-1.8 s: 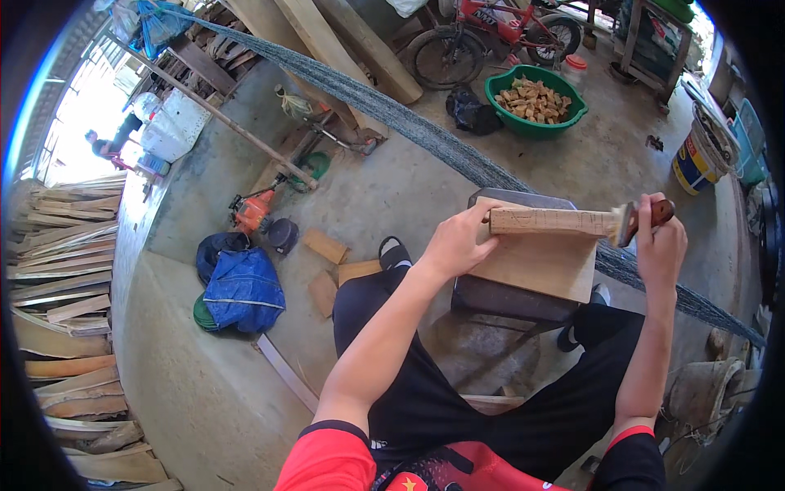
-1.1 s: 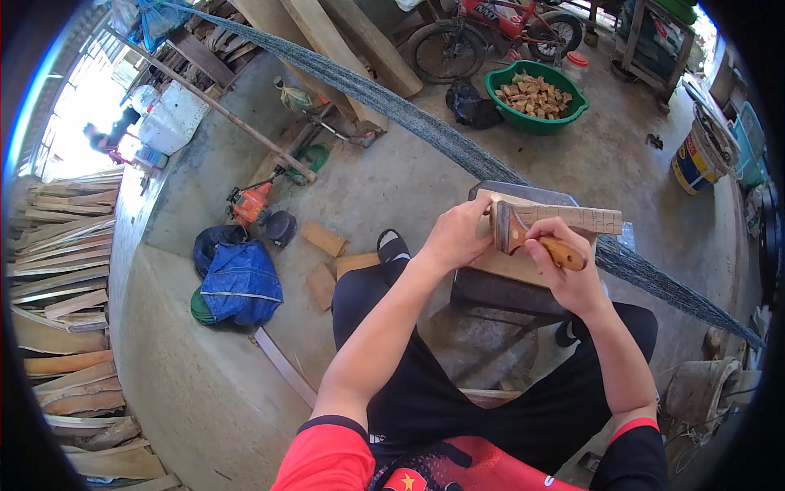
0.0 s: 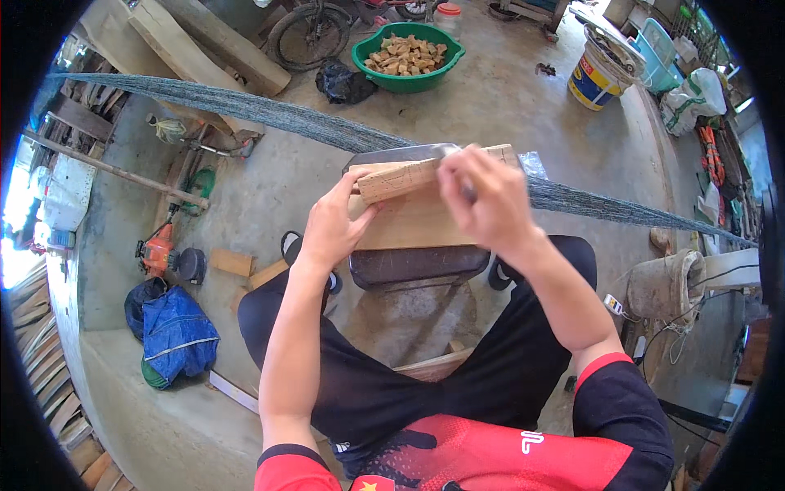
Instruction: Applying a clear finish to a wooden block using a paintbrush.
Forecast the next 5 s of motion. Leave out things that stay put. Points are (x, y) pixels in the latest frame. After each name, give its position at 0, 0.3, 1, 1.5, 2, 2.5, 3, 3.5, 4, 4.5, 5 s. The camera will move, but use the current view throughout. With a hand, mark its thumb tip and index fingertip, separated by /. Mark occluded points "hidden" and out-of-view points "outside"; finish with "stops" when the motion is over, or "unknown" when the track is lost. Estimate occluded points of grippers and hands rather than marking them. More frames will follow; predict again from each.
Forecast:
wide paintbrush with wooden handle: (456, 172) (406, 211) (530, 132) (422, 190) (458, 179) (421, 198) (427, 205) (470, 139) (446, 172) (465, 148) (443, 171)
thick wooden block: (427, 174) (435, 173) (430, 173) (441, 168) (423, 171) (420, 151) (411, 154) (406, 163) stops
left hand: (380, 204)/(368, 171) (377, 207)/(366, 174) (381, 202)/(367, 168) (379, 203)/(365, 167) (381, 201)/(368, 166) (366, 182)/(359, 154) (358, 184)/(356, 159) (365, 189)/(360, 164) (363, 193)/(358, 166) (366, 193)/(361, 166) (361, 193)/(355, 166)
right hand: (442, 177)/(447, 172) (398, 218)/(393, 201) (537, 110)/(533, 119) (427, 219)/(417, 199) (456, 194)/(456, 191) (432, 217)/(419, 199) (443, 213)/(427, 205) (460, 163)/(453, 147) (453, 180)/(446, 165) (468, 157)/(463, 138) (449, 187)/(438, 172)

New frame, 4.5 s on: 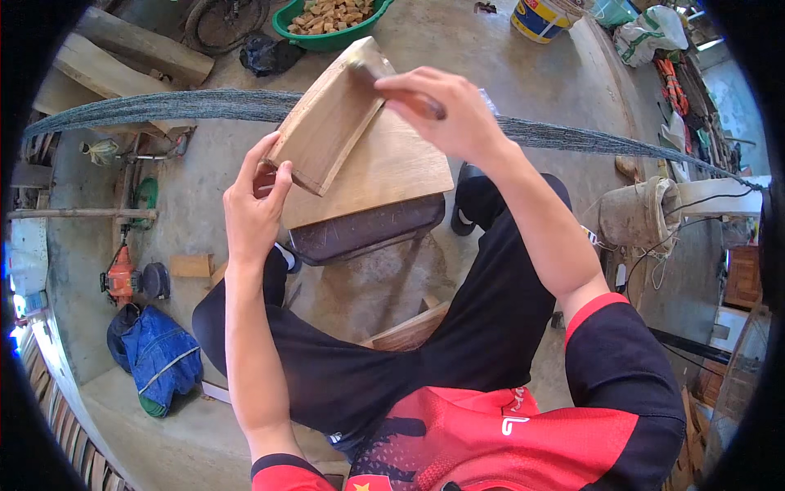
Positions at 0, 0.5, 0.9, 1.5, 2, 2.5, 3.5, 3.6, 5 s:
wide paintbrush with wooden handle: (392, 90) (368, 119) (408, 66) (387, 101) (360, 147) (347, 169) (394, 105) (382, 122) (416, 80)
thick wooden block: (330, 119) (326, 115) (330, 118) (330, 140) (337, 137) (341, 135) (333, 139) (332, 139) (338, 133)
left hand: (288, 164)/(278, 136) (283, 165)/(272, 137) (287, 176)/(278, 146) (287, 196)/(276, 172) (287, 197)/(279, 171) (289, 200)/(279, 165) (291, 188)/(280, 162) stops
right hand: (398, 98)/(388, 79) (379, 136)/(362, 122) (407, 77)/(402, 59) (391, 114)/(378, 106) (364, 163)/(352, 151) (359, 182)/(342, 170) (393, 115)/(394, 101) (382, 137)/(383, 121) (413, 90)/(406, 79)

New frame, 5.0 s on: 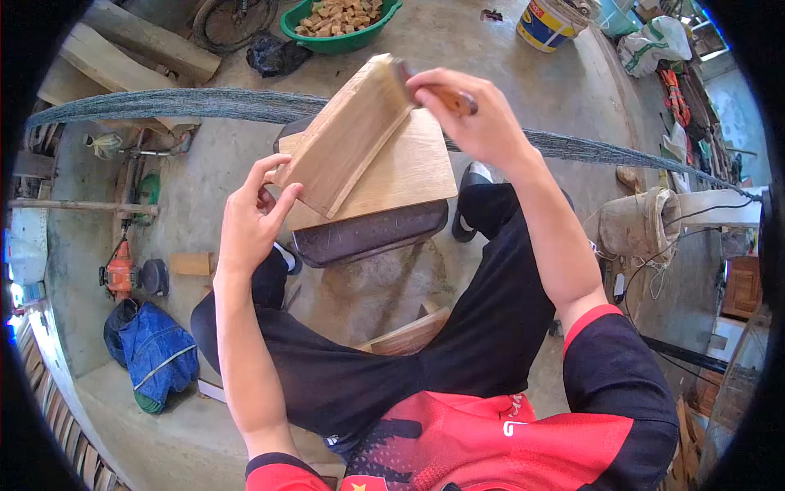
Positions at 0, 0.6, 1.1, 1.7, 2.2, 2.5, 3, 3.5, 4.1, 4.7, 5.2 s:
wide paintbrush with wooden handle: (423, 88) (347, 204) (452, 75) (399, 107) (471, 66) (331, 190) (383, 143) (446, 79) (335, 192) (410, 147) (442, 126)
thick wooden block: (345, 137) (353, 131) (348, 144) (345, 147) (363, 138) (373, 128) (357, 137) (357, 137) (360, 138) (276, 175) (307, 184)
left hand: (299, 190)/(287, 160) (309, 193)/(279, 142) (314, 196)/(284, 141) (319, 201)/(296, 180) (319, 202)/(293, 169) (310, 207)/(292, 177) (318, 198)/(294, 162) (319, 195)/(297, 153) (320, 203)/(297, 177) (293, 191)/(239, 169) (328, 185)/(278, 151)
right hand: (420, 98)/(413, 86) (362, 222)/(349, 210) (456, 60)/(438, 67) (399, 103)/(392, 101) (454, 63)/(457, 62) (355, 223)/(324, 211) (383, 157)/(380, 152) (436, 88)/(438, 74) (361, 206)/(329, 186) (455, 186)/(434, 122) (501, 165)/(464, 113)

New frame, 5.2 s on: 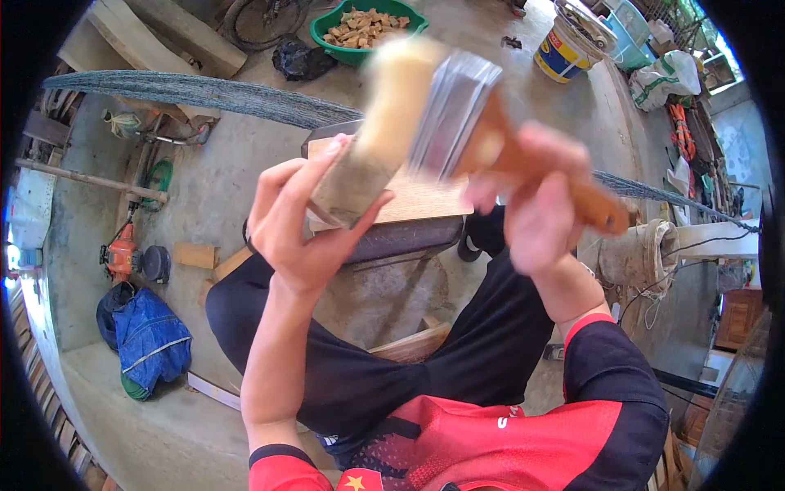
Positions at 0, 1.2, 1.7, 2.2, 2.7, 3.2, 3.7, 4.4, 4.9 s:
wide paintbrush with wooden handle: (488, 147) (457, 159) (482, 128) (403, 211) (393, 247) (427, 185) (388, 238) (447, 112) (417, 121)
thick wooden block: (350, 184) (340, 210) (346, 184) (316, 194) (347, 149) (311, 174) (348, 143) (267, 161) (260, 139)
left hand: (366, 188)/(330, 149) (362, 211)/(337, 170) (364, 202)/(326, 157) (342, 199)/(306, 153) (338, 194)/(302, 150) (337, 193)/(299, 145) (326, 197)/(294, 156) (198, 154)/(174, 140) (188, 186)/(204, 173)
right hand: (533, 185)/(508, 138) (489, 143)/(466, 128) (511, 109)/(489, 104) (413, 251)/(395, 245) (417, 300)/(399, 288) (468, 232)/(436, 213) (417, 294)/(401, 284) (440, 124)/(433, 108) (429, 128)/(416, 111)

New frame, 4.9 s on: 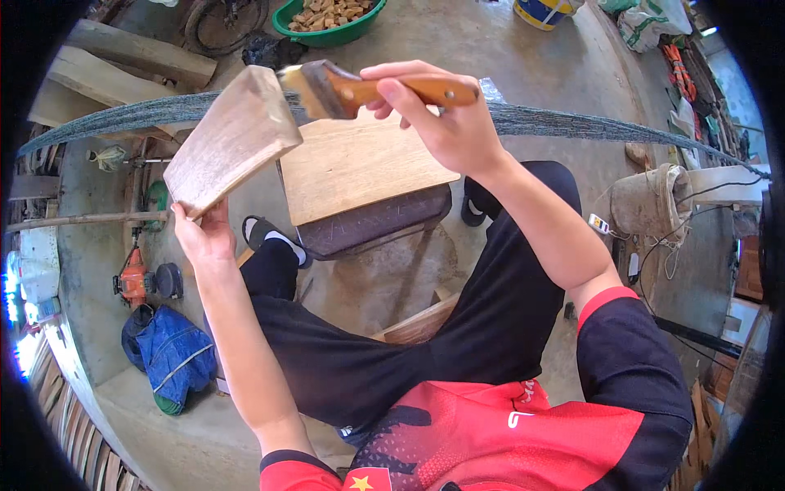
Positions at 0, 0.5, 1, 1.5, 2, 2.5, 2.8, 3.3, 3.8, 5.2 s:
wide paintbrush with wooden handle: (365, 91) (373, 80) (369, 131) (383, 172) (386, 147) (392, 57) (344, 145) (364, 121) (381, 59) (366, 109)
thick wooden block: (233, 141) (243, 144) (244, 152) (256, 151) (258, 155) (263, 153) (247, 147) (252, 149) (250, 166) (256, 168)
left hand: (171, 204)/(186, 187) (180, 198)/(196, 182) (183, 193)/(198, 175) (185, 194)/(200, 174) (184, 192)/(200, 172) (183, 192)/(199, 174) (177, 200)/(192, 182) (178, 195)/(194, 178) (165, 181)/(166, 172) (183, 171)/(161, 160)
right hand: (379, 96)/(363, 80) (412, 65)/(381, 65) (406, 89)/(373, 102) (404, 120)/(384, 144) (410, 93)/(388, 119) (436, 55)/(401, 50) (382, 163)/(357, 143) (405, 102)/(372, 94) (413, 62)/(392, 41) (375, 131)/(357, 116)

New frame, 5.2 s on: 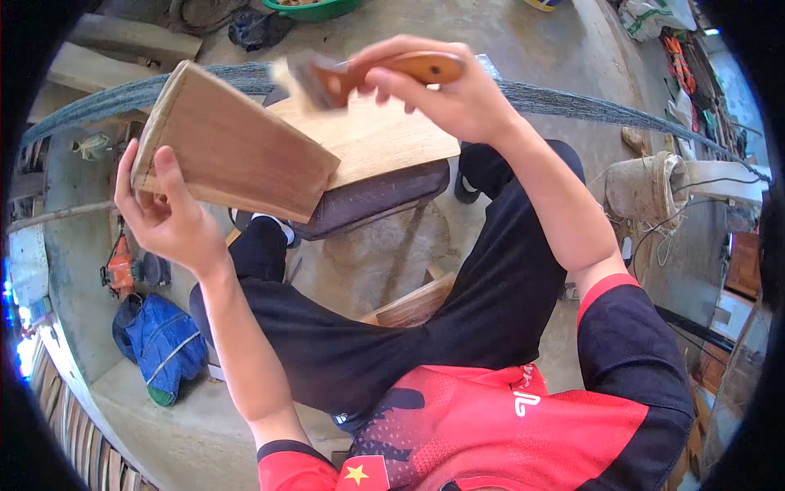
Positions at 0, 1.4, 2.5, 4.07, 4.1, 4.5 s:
wide paintbrush with wooden handle: (358, 76) (282, 171) (355, 214) (302, 138) (301, 139) (318, 140)
thick wooden block: (235, 145) (226, 116) (244, 133) (230, 123) (231, 123) (239, 112)
left hand: (155, 153)/(133, 143) (144, 153)/(150, 117) (166, 131)/(152, 115) (134, 191)/(158, 101) (134, 188)/(158, 101) (168, 141)/(156, 105)
right hand: (369, 100)/(348, 84) (340, 214)/(279, 206) (389, 234)/(357, 227) (350, 179)/(315, 147) (349, 178)/(315, 152) (359, 169)/(325, 139)

